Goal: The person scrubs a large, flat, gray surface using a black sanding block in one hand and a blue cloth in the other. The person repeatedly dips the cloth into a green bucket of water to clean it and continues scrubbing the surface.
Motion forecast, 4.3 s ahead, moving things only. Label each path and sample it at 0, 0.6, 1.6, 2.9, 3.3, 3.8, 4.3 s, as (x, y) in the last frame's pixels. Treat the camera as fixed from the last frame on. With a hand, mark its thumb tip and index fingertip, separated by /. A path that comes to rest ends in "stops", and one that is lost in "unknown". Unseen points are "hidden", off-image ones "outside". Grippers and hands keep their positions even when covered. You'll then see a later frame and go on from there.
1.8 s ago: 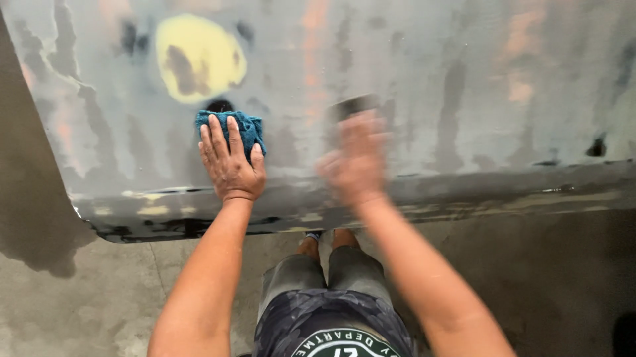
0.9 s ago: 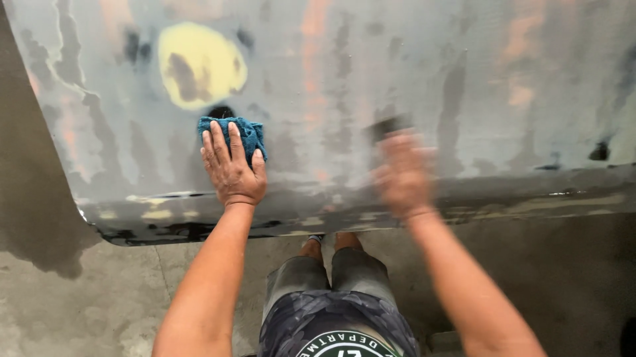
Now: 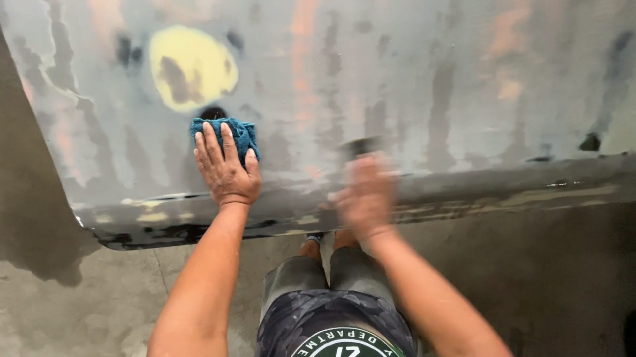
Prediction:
blue cloth: (225, 142) (224, 141) (222, 143) (262, 100) (404, 116) (139, 152) (135, 151)
black sanding block: (364, 158) (387, 106) (391, 38) (490, 7) (490, 10) (491, 7) (224, 151)
left hand: (251, 151)/(223, 124) (250, 152)/(222, 124) (249, 151)/(220, 125) (275, 122)/(253, 87) (414, 150)/(419, 111) (168, 146)/(128, 136) (161, 156)/(124, 138)
right hand: (341, 190)/(353, 159) (350, 136)/(380, 104) (377, 78)/(382, 43) (446, 41)/(483, 5) (446, 42)/(482, 7) (447, 40)/(483, 6) (229, 195)/(217, 158)

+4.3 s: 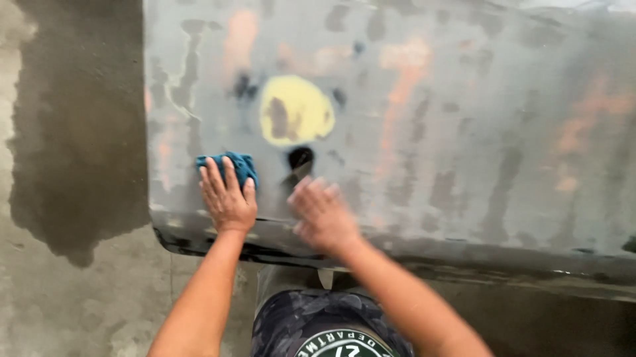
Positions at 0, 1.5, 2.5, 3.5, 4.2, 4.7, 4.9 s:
blue cloth: (229, 173) (280, 98) (373, 16) (511, 64) (279, 50) stops
black sanding block: (303, 186) (505, 64) (572, 87) (564, 83) (559, 87) (342, 58) (504, 30)
left hand: (248, 181)/(222, 159) (302, 114)/(281, 81) (391, 40)/(383, 4) (507, 97)/(523, 59) (300, 58)/(271, 37) stops
right hand: (298, 227)/(296, 192) (477, 93)/(497, 69) (527, 96)/(561, 87) (534, 97)/(551, 86) (519, 100)/(562, 86) (332, 99)/(340, 58) (458, 62)/(467, 32)

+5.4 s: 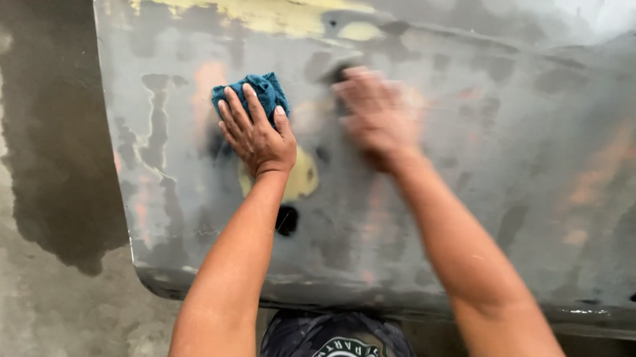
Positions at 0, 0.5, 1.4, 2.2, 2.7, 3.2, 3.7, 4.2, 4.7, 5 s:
black sanding block: (349, 81) (339, 61) (483, 74) (540, 100) (527, 87) (450, 89) (346, 131) (330, 160) (372, 143) (524, 129)
right hand: (348, 121)/(346, 83) (327, 107)/(334, 65) (422, 111)/(441, 74) (484, 109)/(529, 92) (475, 104)/(509, 78) (427, 126)/(441, 94) (347, 177)/(339, 141) (338, 190)/(338, 153) (354, 186)/(368, 150) (479, 152)/(512, 126)

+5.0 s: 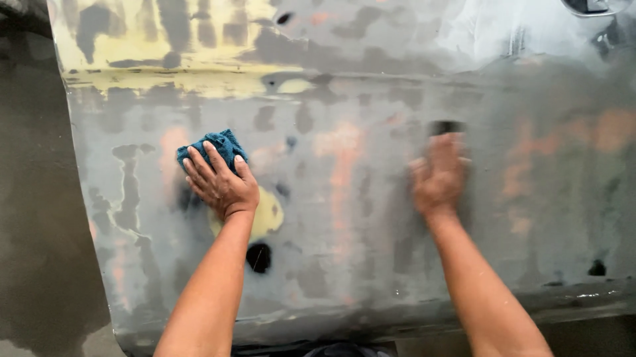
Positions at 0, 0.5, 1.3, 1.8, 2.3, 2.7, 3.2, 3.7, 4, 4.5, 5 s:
blue cloth: (212, 153) (212, 154) (396, 197) (342, 153) (235, 159) (377, 224) (204, 278) (201, 307) (216, 309) (180, 335) (140, 324)
black sanding block: (445, 138) (377, 171) (463, 155) (466, 152) (464, 153) (462, 155) (364, 177) (438, 227) (282, 274) (385, 266) (217, 286)
left hand: (238, 158)/(204, 143) (238, 158)/(204, 143) (394, 218)/(402, 184) (362, 173)/(347, 141) (262, 165)/(233, 145) (378, 251)/(394, 221) (225, 285)/(200, 266) (221, 323)/(207, 298) (234, 316)/(217, 295) (198, 339)/(179, 320) (154, 338)/(145, 312)
right hand: (416, 164)/(435, 137) (372, 206)/(370, 177) (427, 175)/(456, 150) (430, 175)/(458, 150) (428, 176)/(453, 153) (430, 176)/(455, 152) (336, 210)/(358, 175) (400, 241)/(428, 219) (272, 312)/(276, 279) (359, 288)/(382, 259) (200, 313)/(212, 282)

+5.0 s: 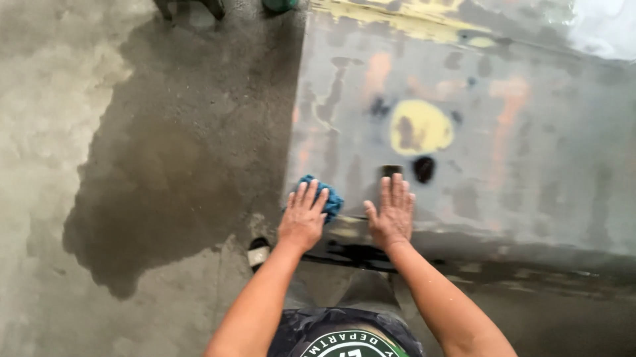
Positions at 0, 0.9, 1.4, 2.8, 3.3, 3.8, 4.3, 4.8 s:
blue cloth: (316, 199) (314, 119) (339, 78) (368, 22) stops
black sanding block: (393, 179) (347, 125) (368, 90) (362, 78) (346, 54) (374, 99) (379, 178) (373, 215)
left hand: (323, 216)/(324, 189) (313, 138)/(328, 122) (330, 98)/(352, 81) (349, 37)/(380, 30) stops
right hand: (367, 203)/(387, 177) (314, 135)/(344, 124) (334, 97)/(365, 89) (332, 74)/(361, 71) (307, 47)/(340, 47) (343, 83)/(372, 93) (362, 148)/(381, 176) (364, 191)/(376, 219)

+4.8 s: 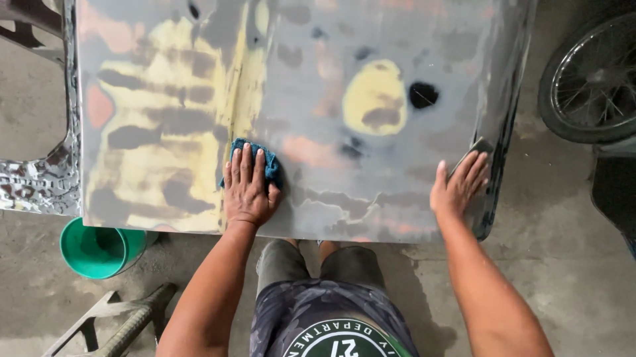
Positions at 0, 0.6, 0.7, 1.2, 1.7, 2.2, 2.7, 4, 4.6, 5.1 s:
blue cloth: (252, 164) (251, 168) (251, 167) (250, 165) (375, 205) (202, 203) (296, 207) (99, 159) (98, 99) (90, 100)
black sanding block: (475, 156) (422, 145) (456, 127) (346, 183) (433, 185) (426, 199) (379, 185) (168, 162) (147, 117) (142, 154)
left hand: (272, 188)/(260, 152) (271, 189)/(259, 153) (271, 188)/(257, 152) (273, 188)/(259, 152) (381, 233)/(394, 201) (226, 210)/(201, 184) (307, 227)/(308, 195) (114, 176)/(93, 144) (113, 119)/(88, 83) (110, 123)/(87, 86)
right hand: (442, 163)/(477, 151) (393, 168)/(417, 141) (418, 139)/(453, 124) (347, 216)/(343, 190) (420, 205)/(428, 183) (411, 219)/(422, 196) (355, 213)/(374, 183) (163, 199)/(162, 164) (157, 156)/(136, 121) (155, 185)/(137, 153)

